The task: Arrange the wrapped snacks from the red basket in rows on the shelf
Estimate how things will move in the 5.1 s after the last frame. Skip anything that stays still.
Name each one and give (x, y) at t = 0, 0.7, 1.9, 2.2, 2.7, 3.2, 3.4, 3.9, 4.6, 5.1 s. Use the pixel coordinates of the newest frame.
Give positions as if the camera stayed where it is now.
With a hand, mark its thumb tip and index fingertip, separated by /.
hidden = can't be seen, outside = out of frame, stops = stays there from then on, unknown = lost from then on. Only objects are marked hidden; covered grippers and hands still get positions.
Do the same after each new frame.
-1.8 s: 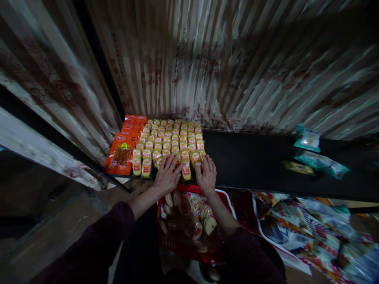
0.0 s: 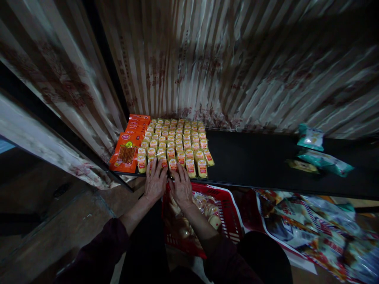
left hand: (166, 176)/(167, 167) (163, 169)/(165, 157) (156, 160)/(151, 148) (159, 161)/(154, 150) (160, 163)/(155, 151) (160, 164)/(156, 152) (159, 166)/(155, 153) (182, 183)/(183, 169) (189, 178)/(189, 167) (187, 174)/(187, 163)
right hand: (172, 178)/(170, 170) (171, 174)/(170, 165) (165, 168)/(167, 156) (165, 166)/(168, 154) (166, 166)/(168, 154) (165, 166)/(168, 154) (167, 168)/(170, 155) (196, 174)/(203, 163) stops

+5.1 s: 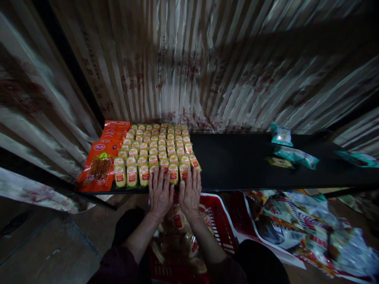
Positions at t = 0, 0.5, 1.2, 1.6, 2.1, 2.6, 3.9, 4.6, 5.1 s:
yellow wrapped snack cake: (184, 172) (184, 172) (184, 170) (186, 165) (184, 164) hidden hidden hidden (185, 169)
left hand: (171, 185)/(170, 172) (171, 190)/(170, 177) (176, 187)/(175, 176) (190, 184)/(190, 171) (193, 177)/(193, 162) (196, 173)/(195, 162) (199, 174)/(198, 163) (201, 178)/(199, 164) (196, 192)/(195, 176)
right hand: (183, 182)/(189, 168) (186, 181)/(189, 167) (184, 178)/(186, 165) (197, 166)/(197, 155) (197, 166)/(201, 156) (200, 161)/(200, 155) (185, 138)/(182, 135) (202, 136)/(197, 134) (197, 163)/(197, 155)

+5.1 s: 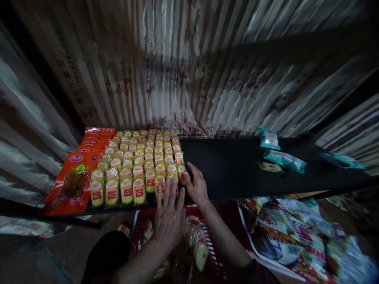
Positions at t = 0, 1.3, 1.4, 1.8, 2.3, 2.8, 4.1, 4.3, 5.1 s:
left hand: (185, 207)/(184, 188) (179, 194)/(178, 174) (178, 194)/(178, 174) (178, 199)/(176, 179) (176, 203)/(178, 187) (175, 200)/(178, 188) (176, 193)/(173, 175) (177, 192)/(174, 175) (178, 190)/(173, 172)
right hand: (186, 172)/(186, 163) (182, 174)/(185, 165) (181, 174)/(185, 164) (187, 174)/(192, 164) (184, 174)/(176, 165) (178, 166)/(171, 160) (182, 180)/(175, 173) (182, 180)/(175, 173) (187, 173)/(186, 162)

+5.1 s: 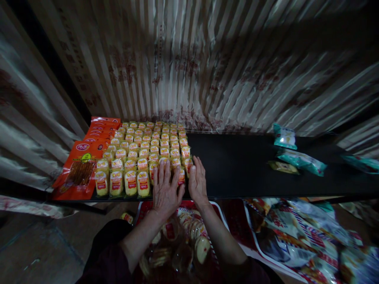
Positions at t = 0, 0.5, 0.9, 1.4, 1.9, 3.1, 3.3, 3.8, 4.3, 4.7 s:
left hand: (183, 185)/(179, 167) (182, 185)/(181, 169) (177, 192)/(180, 176) (178, 232)/(183, 219) (170, 264)/(175, 242) (169, 257)/(165, 236) (176, 273)/(170, 248) (172, 259)/(177, 260) unknown
right hand: (193, 168)/(192, 157) (188, 171)/(186, 159) (194, 178)/(194, 164) (188, 223)/(185, 206) (184, 246)/(181, 233) (196, 241)/(193, 240) (185, 247)/(183, 247) (195, 248)/(193, 248) (202, 248)/(198, 248) (193, 261)/(192, 243)

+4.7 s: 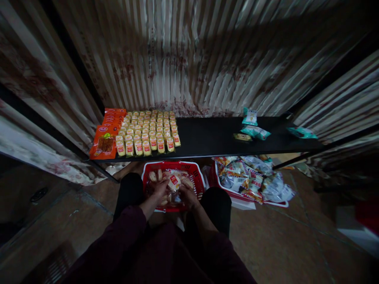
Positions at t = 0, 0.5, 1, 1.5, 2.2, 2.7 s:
left hand: (169, 181)/(170, 182) (177, 185)/(176, 183) (177, 182)/(176, 181) (174, 174)/(174, 176) (173, 175)/(173, 178) (172, 187)/(171, 188)
right hand: (179, 186)/(180, 182) (183, 178)/(183, 174) (185, 179)/(184, 176) (185, 176)/(183, 172) (180, 180)/(179, 176) (178, 190)/(177, 187)

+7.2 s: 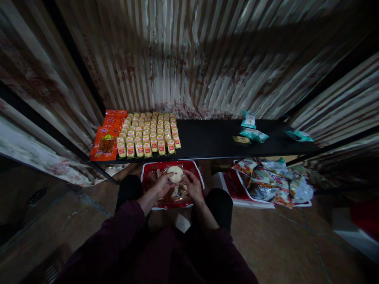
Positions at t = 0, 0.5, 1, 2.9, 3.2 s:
round wrapped cake with red label: (175, 174) (186, 175) (194, 162) (186, 117) (183, 118)
right hand: (183, 175)/(183, 172) (188, 176)/(185, 174) (201, 160)/(196, 161) (187, 119)/(187, 118) (186, 116)/(186, 114)

